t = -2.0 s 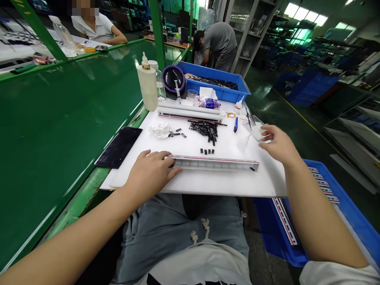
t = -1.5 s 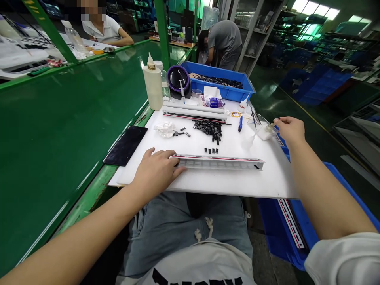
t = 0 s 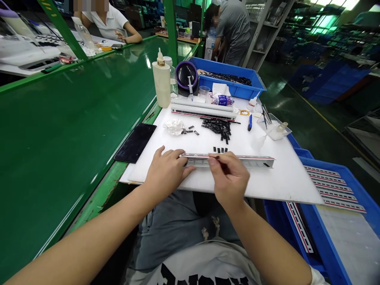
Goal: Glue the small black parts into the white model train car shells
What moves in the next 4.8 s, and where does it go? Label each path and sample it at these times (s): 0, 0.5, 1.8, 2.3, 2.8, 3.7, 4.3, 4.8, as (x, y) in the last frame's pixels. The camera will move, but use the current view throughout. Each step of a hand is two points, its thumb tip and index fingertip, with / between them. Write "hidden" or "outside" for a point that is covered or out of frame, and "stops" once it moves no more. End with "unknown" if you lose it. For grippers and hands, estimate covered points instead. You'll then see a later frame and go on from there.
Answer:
white train car shell with red stripe: (227, 161) (222, 160) (224, 158) (225, 155) (229, 159) (234, 168) stops
crumpled white tissue: (174, 127) (174, 127) (174, 128) (160, 145) (165, 149) (168, 152) stops
thin glue applicator stick: (212, 157) (347, 112) (297, 125) hidden hidden hidden hidden hidden
left hand: (193, 166)/(187, 163) (192, 165)/(185, 163) (171, 128)/(173, 124) (157, 147)/(161, 146) (160, 154)/(165, 153) (162, 156)/(166, 154) (162, 153)/(166, 152) (163, 152)/(166, 152)
right hand: (211, 160)/(208, 159) (341, 111)/(338, 113) (297, 124)/(298, 121) (239, 158)/(234, 148) (204, 160)/(201, 159) (190, 166)/(189, 168) stops

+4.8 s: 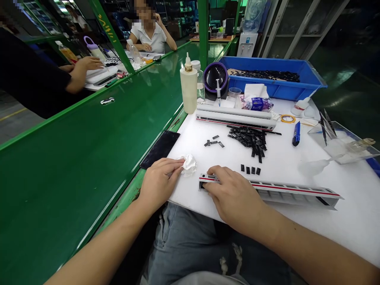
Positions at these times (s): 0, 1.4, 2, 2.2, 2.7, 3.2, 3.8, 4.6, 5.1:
white train car shell with red stripe: (269, 192) (268, 189) (268, 190) (268, 190) (268, 190) (275, 185) (255, 169) (283, 245) (285, 255)
left hand: (183, 167)/(186, 166) (178, 169)/(177, 152) stops
right hand: (212, 191)/(207, 192) (213, 193)/(205, 189) (213, 192)/(206, 189) (212, 192)/(206, 189) (213, 192)/(206, 188) (218, 184)/(209, 179) (238, 165)/(230, 158) (268, 183)/(238, 176) (269, 196)/(238, 185)

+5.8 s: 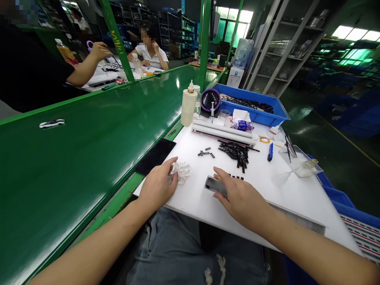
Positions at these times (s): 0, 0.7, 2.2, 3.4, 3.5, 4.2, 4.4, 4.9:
white train car shell with red stripe: (268, 208) (261, 203) (277, 268) stops
crumpled white tissue: (180, 172) (181, 172) (187, 222) (193, 235) (193, 235) (195, 238) (195, 238) (201, 246)
left hand: (175, 173)/(176, 159) (175, 173)/(176, 157) (182, 211)/(180, 174) (190, 228)/(192, 195) (191, 228)/(192, 195) (193, 230)/(193, 198) (194, 231)/(194, 199) (195, 232)/(201, 204)
right hand: (219, 192)/(214, 170) (218, 199)/(214, 175) (197, 212)/(203, 214) (191, 218)/(187, 228) (192, 218)/(187, 229) (195, 222)/(188, 230) (195, 222)/(189, 230) (205, 218)/(208, 234)

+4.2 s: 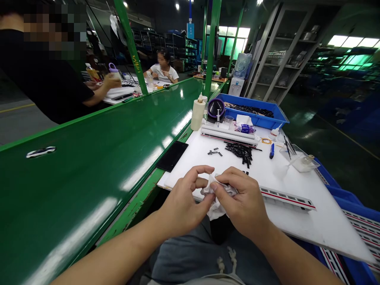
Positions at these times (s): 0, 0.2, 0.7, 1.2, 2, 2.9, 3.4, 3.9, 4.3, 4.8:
crumpled white tissue: (216, 196) (216, 196) (221, 201) (226, 207) (230, 211) (231, 215) (233, 210) (232, 206) (230, 206) (233, 205)
left hand: (214, 192)/(213, 172) (215, 193)/(213, 173) (215, 193)/(218, 177) (218, 198)/(221, 183) (219, 202)/(224, 188) (217, 200)/(219, 184) (199, 184)/(225, 176) (202, 190)/(228, 177) (227, 232)/(236, 181) (229, 224)/(234, 177)
right hand: (216, 185)/(212, 189) (216, 185)/(212, 189) (222, 184)/(224, 194) (224, 187)/(231, 197) (226, 192)/(235, 199) (228, 196)/(237, 201) (230, 189)/(237, 199) (228, 185)/(230, 196) (229, 184)/(227, 194) (232, 184)/(233, 193)

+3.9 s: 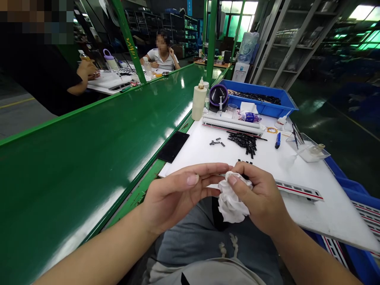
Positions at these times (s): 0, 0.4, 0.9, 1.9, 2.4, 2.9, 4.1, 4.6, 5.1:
crumpled white tissue: (233, 198) (232, 198) (237, 196) (241, 185) (248, 191) (233, 200) (206, 150) (210, 131) (208, 131)
left hand: (200, 182)/(230, 168) (228, 226)/(239, 172) (231, 218)/(237, 167) (203, 193)/(241, 176) (227, 185)/(228, 180) (232, 186)/(229, 191) (206, 141)/(201, 140) (213, 138)/(214, 125) (247, 176)/(260, 173)
right hand: (230, 176)/(232, 188) (230, 175)/(229, 185) (235, 175)/(235, 184) (236, 182)/(234, 167) (245, 183)/(236, 169) (246, 191)/(237, 178) (280, 176)/(270, 178) (274, 183)/(270, 191) (262, 181)/(253, 171)

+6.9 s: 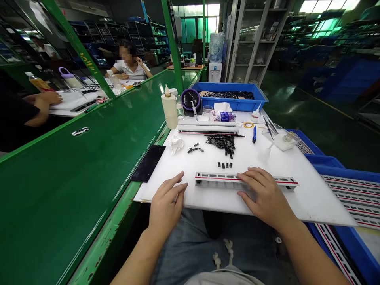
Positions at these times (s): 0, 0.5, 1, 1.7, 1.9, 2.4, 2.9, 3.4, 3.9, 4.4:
left hand: (182, 189)/(189, 186) (178, 186)/(182, 184) (185, 184)/(185, 189) (193, 179)/(200, 176) (194, 179)/(201, 178) (195, 177)/(200, 178) (195, 175)/(200, 176) (195, 174)/(200, 175) (195, 175)/(200, 176) (195, 180)/(200, 178)
right hand: (242, 191)/(238, 174) (242, 181)/(238, 167) (240, 178)/(237, 164) (243, 181)/(238, 167) (243, 182)/(238, 168) (243, 180)/(238, 167) (240, 177)/(237, 163) (240, 176)/(237, 163) (240, 177)/(237, 164) (244, 182)/(238, 170)

